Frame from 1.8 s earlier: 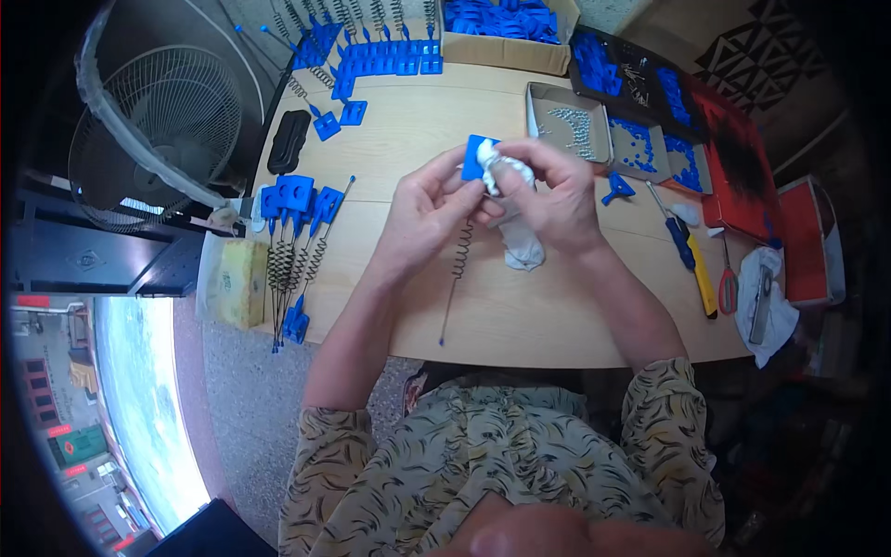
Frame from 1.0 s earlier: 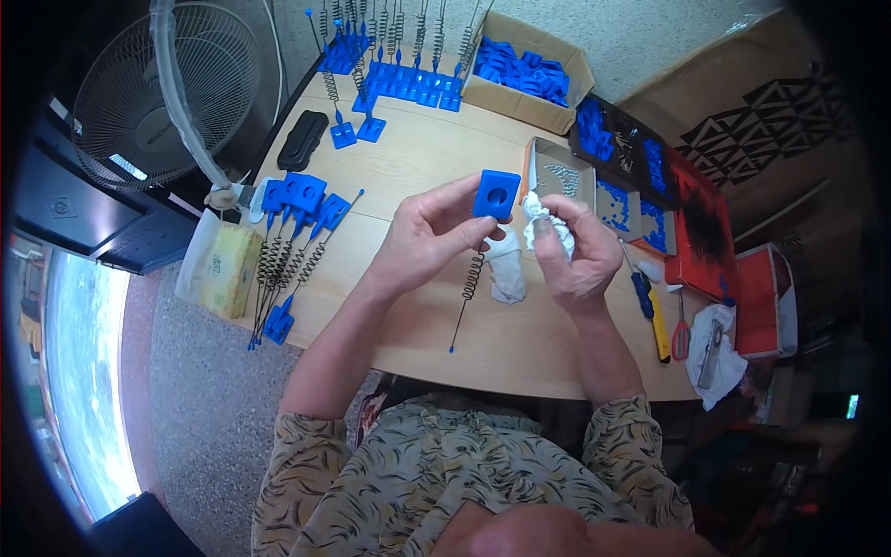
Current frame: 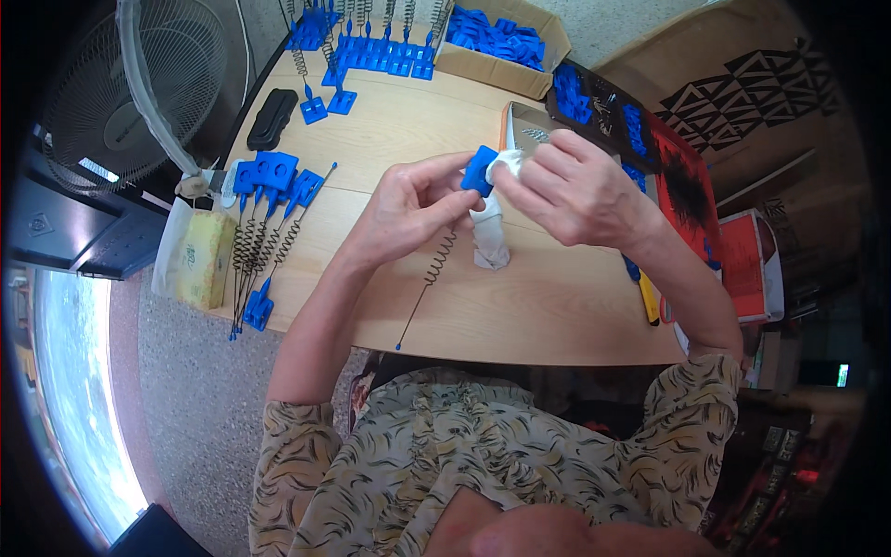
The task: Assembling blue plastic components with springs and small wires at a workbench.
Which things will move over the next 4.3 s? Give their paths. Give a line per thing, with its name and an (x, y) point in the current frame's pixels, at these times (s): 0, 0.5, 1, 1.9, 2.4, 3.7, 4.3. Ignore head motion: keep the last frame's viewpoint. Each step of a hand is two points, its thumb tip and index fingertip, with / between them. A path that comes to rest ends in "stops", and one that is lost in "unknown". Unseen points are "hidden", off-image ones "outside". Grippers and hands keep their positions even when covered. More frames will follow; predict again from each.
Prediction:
blue plastic plate with spring wire: (480, 171) (454, 137) (455, 161) (447, 164) (419, 179) (275, 311) hidden
blue plastic plate with spring wire: (341, 102) (341, 102) (341, 102) (341, 102) (341, 102) (341, 102) (391, 116)
small crumpled white tissue: (507, 164) (514, 217) (520, 211) stops
left hand: (472, 201)/(481, 163) (455, 157)/(459, 142) (446, 147)/(453, 142) (452, 146)/(455, 143) (451, 175)/(439, 137) (322, 213)/(309, 182) (376, 79)/(370, 78)
right hand: (528, 187)/(511, 171) (514, 200)/(517, 182) (469, 240)/(453, 255) (477, 236)/(459, 249) (507, 229)/(491, 232) (451, 251)/(436, 256) (453, 242)/(440, 248)

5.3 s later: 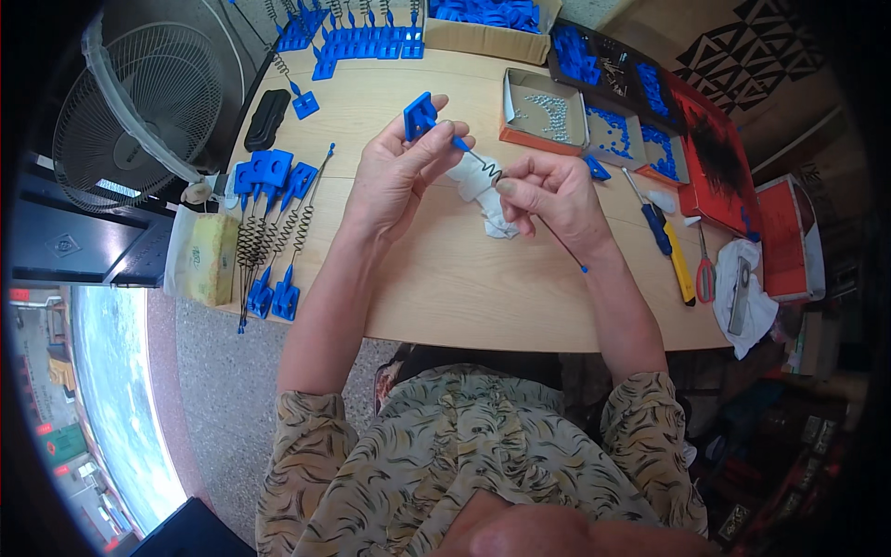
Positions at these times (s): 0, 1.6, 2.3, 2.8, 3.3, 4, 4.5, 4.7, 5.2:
blue plastic plate with spring wire: (422, 118) (432, 113) (445, 114) (436, 123) (492, 169) (485, 172) (485, 180) (491, 179) (489, 171)
small crumpled white tissue: (525, 180) (525, 180) (525, 180) (541, 191) (520, 173) (509, 190) (510, 182) (520, 164) (513, 191)
left hand: (444, 124)/(439, 104) (389, 98)/(438, 101) (444, 130)/(458, 124) (431, 133)/(447, 134) (492, 185)/(500, 170) (484, 192)/(492, 172) (483, 199)/(489, 186) (487, 194)/(496, 184) (490, 188)/(498, 170)
right hand: (503, 184)/(497, 185) (486, 188)/(475, 193) (490, 190)/(471, 195) (542, 196)/(536, 179) (513, 180)/(514, 166) (507, 193)/(497, 174) (512, 201)/(505, 183) (534, 182)/(528, 159) (510, 195)/(503, 168)

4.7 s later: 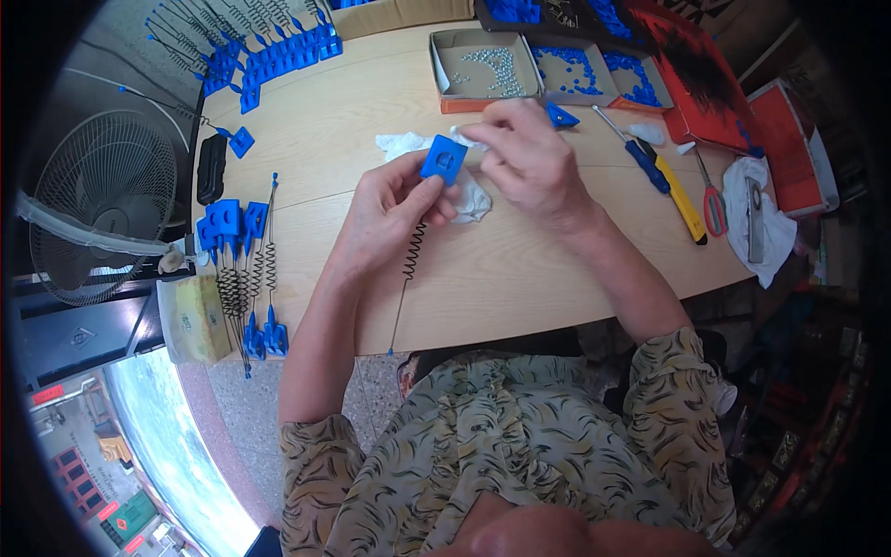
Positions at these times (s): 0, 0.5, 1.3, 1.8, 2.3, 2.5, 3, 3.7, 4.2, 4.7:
blue plastic plate with spring wire: (444, 160) (440, 152) (456, 171) (450, 162) (444, 161) (448, 162) (437, 164) (446, 161) (444, 157) (461, 176)
small crumpled white tissue: (466, 138) (467, 170) (498, 171) (487, 159) (455, 162) (486, 164) (476, 180) (509, 152) (475, 183) (491, 198)
left hand: (441, 179)/(452, 164) (443, 173)/(449, 148) (453, 190)/(466, 169) (452, 183)/(461, 161) (445, 177)/(456, 161) (453, 183)/(460, 161) (442, 183)/(449, 163) (442, 179)/(452, 158) (446, 180)/(454, 153) (462, 202)/(469, 176)
right hand: (489, 153)/(473, 129) (466, 174)/(449, 148) (489, 169)/(488, 164) (471, 160)/(475, 151) (467, 169)/(464, 152) (468, 167)/(469, 155) (468, 185)/(449, 169) (492, 157)/(491, 135) (465, 181)/(459, 155) (480, 198)/(474, 177)

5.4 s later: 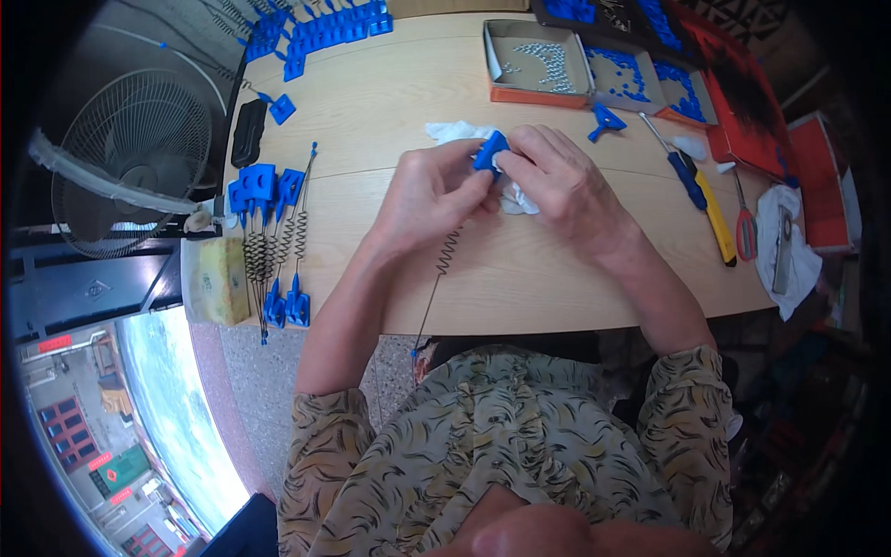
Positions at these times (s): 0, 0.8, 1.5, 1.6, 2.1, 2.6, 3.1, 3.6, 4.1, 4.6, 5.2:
blue plastic plate with spring wire: (490, 153) (483, 143) (497, 145) (497, 145) (493, 157) (505, 166) (431, 111) (410, 112) (422, 115) (400, 187) (279, 319)
small crumpled white tissue: (503, 164) (505, 175) (545, 140) (530, 156) (529, 181) (587, 147) (523, 141) (541, 134) stops
left hand: (489, 175)/(498, 153) (483, 170)/(476, 139) (495, 162)/(506, 145) (494, 163)/(507, 147) (493, 179)/(501, 157) (489, 185)/(511, 167) (439, 119)/(455, 109) (426, 110)/(442, 103) (439, 108)/(446, 97) (411, 209)/(371, 175) (297, 267)/(291, 256)
right hand: (512, 179)/(510, 159) (504, 178)/(496, 142) (543, 142)/(531, 118) (528, 156)/(521, 130) (516, 181)/(506, 162) (572, 144)/(579, 141) (525, 146)/(517, 161) (491, 199)/(484, 209) (531, 173)/(525, 183) (523, 179)/(522, 163) (496, 187)/(470, 162)

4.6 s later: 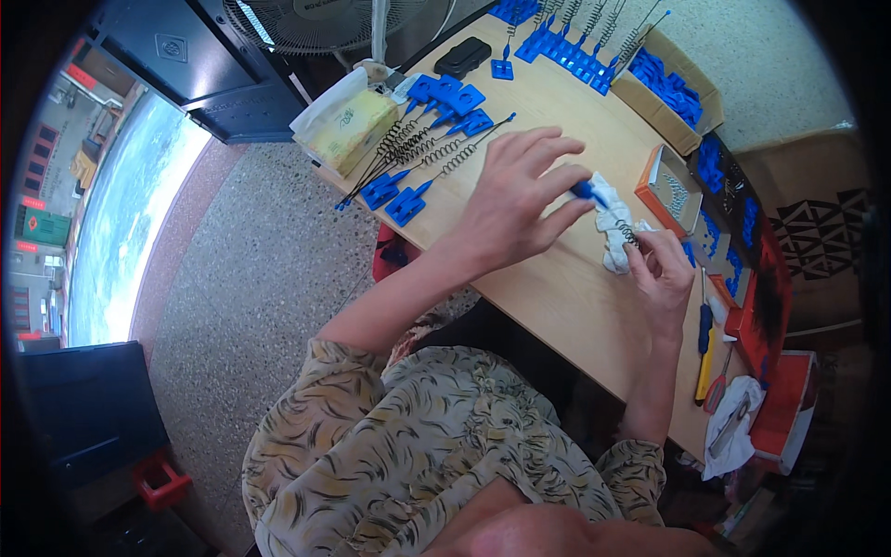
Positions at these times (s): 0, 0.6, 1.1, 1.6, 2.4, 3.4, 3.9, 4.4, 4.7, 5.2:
blue plastic plate with spring wire: (585, 191) (430, 193) (415, 177) (408, 188) stops
blue plastic plate with spring wire: (501, 68) (501, 68) (501, 68) (498, 68) (616, 211) (621, 181) (614, 177) (637, 174) (634, 175) (628, 178)
left hand: (582, 209)/(589, 170) (457, 174)/(461, 162) (429, 162)/(426, 138) (499, 48)/(488, 33) (654, 192)/(649, 186) (626, 183)/(636, 173) (621, 162)/(621, 158) (637, 185)/(644, 187) (632, 184)/(638, 185) (628, 184)/(629, 190)
right hand: (628, 249)/(636, 239) (617, 240)/(627, 213) (609, 244)/(614, 230) (597, 241)/(602, 231) (696, 229)/(685, 222) (647, 242)/(638, 247) (610, 235)/(604, 237) (631, 232)/(604, 228) (648, 234)/(638, 228) (682, 229)/(682, 225)

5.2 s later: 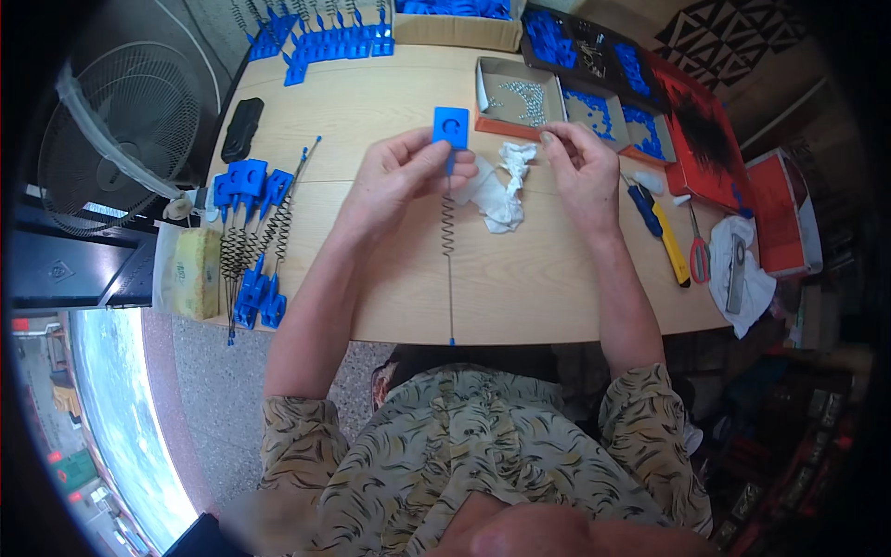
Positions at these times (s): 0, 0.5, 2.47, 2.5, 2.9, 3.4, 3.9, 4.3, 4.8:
blue plastic plate with spring wire: (450, 130) (466, 144) (412, 252) (407, 256) (396, 278) (288, 282) (281, 276) hidden hidden
left hand: (447, 140)/(460, 139) (464, 157)/(477, 156) (421, 258)/(416, 231) (415, 263)/(406, 237) (406, 287)/(395, 275) (304, 273)/(292, 265) (311, 268)/(280, 253) (334, 133)/(328, 111) (274, 71)/(270, 66)
right hand: (548, 136)/(546, 131) (517, 156)/(513, 151) (469, 217)/(453, 204) (468, 220)/(451, 207) (459, 240)/(441, 226) (473, 204)/(456, 183) (472, 207)/(458, 190) stops

